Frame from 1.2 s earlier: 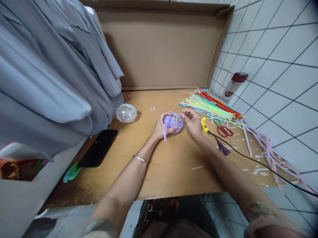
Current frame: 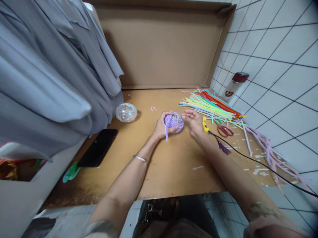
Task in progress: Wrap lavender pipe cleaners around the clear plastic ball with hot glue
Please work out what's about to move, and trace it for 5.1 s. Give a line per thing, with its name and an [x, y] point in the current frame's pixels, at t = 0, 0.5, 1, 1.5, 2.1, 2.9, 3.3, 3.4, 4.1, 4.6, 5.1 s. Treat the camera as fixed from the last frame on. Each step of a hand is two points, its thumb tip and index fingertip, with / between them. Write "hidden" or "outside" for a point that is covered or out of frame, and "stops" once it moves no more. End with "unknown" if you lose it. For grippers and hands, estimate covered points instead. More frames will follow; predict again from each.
yellow hot glue gun: [205, 123] [205, 123] [205, 123] [205, 123] [205, 123] [200, 116] [200, 106] [201, 106] [195, 109] [192, 110] [192, 111]
left hand: [180, 130]/[172, 115] [180, 130]/[172, 115] [181, 129]/[174, 116] [181, 130]/[177, 117] [175, 124]/[167, 114] [174, 122]/[166, 113] [176, 123]/[167, 113] [176, 123]/[167, 113] [180, 126]/[172, 115] stops
right hand: [182, 117]/[186, 112] [189, 112]/[190, 113] [181, 119]/[180, 112] [179, 116]/[174, 117] [190, 108]/[187, 108] [200, 120]/[206, 117] [199, 111]/[203, 109] [199, 110]/[202, 108] [192, 111]/[197, 109] [189, 111]/[193, 112] [191, 112]/[194, 113]

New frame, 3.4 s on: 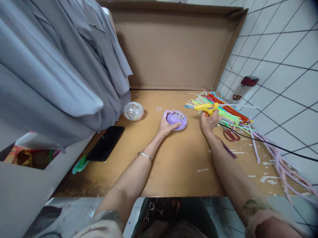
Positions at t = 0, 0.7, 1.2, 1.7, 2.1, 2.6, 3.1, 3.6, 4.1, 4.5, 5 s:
yellow hot glue gun: [207, 108] [201, 111] [198, 112] stops
right hand: [204, 112]/[208, 111] [197, 113]/[203, 111] [195, 113]/[199, 114] stops

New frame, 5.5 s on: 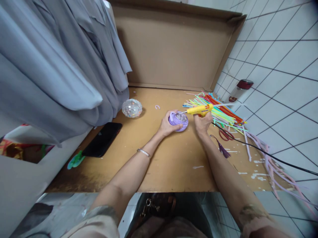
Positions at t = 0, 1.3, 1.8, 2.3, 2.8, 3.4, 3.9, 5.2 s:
yellow hot glue gun: [201, 110] [206, 123] stops
left hand: [183, 126]/[177, 114] [182, 124]/[177, 115] [183, 125]/[178, 114] [182, 126]/[178, 114] [182, 126]/[178, 114] [182, 124]/[178, 114] [176, 115]/[177, 114] [175, 113]/[175, 114]
right hand: [195, 112]/[200, 112] [173, 114]/[172, 110] [185, 113]/[182, 115] [184, 116]/[182, 118] [182, 117]/[180, 120] [182, 119]/[179, 121] [181, 119]/[179, 122] [180, 120]/[176, 122]

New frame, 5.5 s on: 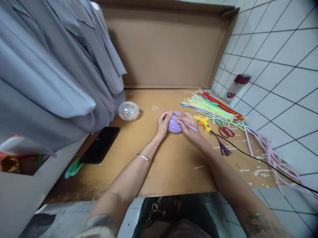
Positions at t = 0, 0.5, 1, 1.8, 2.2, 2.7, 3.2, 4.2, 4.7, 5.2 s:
right hand: [177, 121]/[174, 122] [177, 121]/[174, 123] [178, 120]/[174, 122] [177, 121]/[174, 122] [176, 121]/[173, 123] [178, 120]/[174, 122] [178, 120]/[174, 122] [183, 117]/[185, 118] [181, 118]/[183, 119] [180, 119]/[183, 121]

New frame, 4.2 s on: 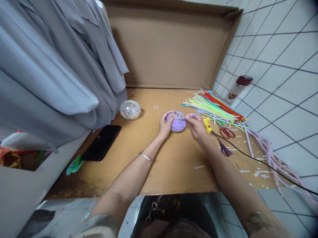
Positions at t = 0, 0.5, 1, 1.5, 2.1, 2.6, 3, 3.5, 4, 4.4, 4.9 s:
left hand: [174, 115]/[174, 112] [174, 114]/[174, 112] [174, 115]/[174, 113] [177, 116]/[174, 113] [178, 117]/[174, 115] [178, 118]/[174, 115] [178, 118]/[175, 116] [178, 118]/[177, 117] [177, 116]/[178, 117] [178, 121]/[180, 116] [186, 132]/[181, 114]
right hand: [185, 117]/[187, 118] [183, 118]/[185, 119] [182, 118]/[184, 120] [177, 122]/[179, 115] [176, 122]/[177, 116] [177, 123]/[179, 114] [176, 123]/[178, 115] [176, 123]/[177, 115] [177, 122]/[178, 115] [178, 120]/[180, 114] [181, 120]/[180, 113]

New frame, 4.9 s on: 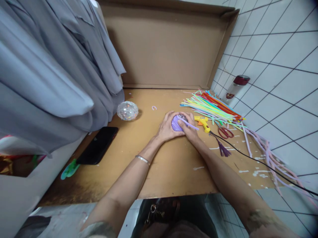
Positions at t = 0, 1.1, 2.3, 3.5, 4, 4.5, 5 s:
clear ball wrapped in lavender pipe cleaners: [179, 124] [174, 119] [174, 118] [176, 121] stops
yellow hot glue gun: [203, 122] [198, 119] [195, 105] [190, 102] stops
left hand: [184, 133]/[179, 115] [179, 124]/[172, 110] [178, 123]/[173, 109] [179, 126]/[174, 112] stops
right hand: [179, 120]/[178, 114] [194, 118]/[202, 116] [193, 109]/[200, 104] [191, 106]/[192, 103] stops

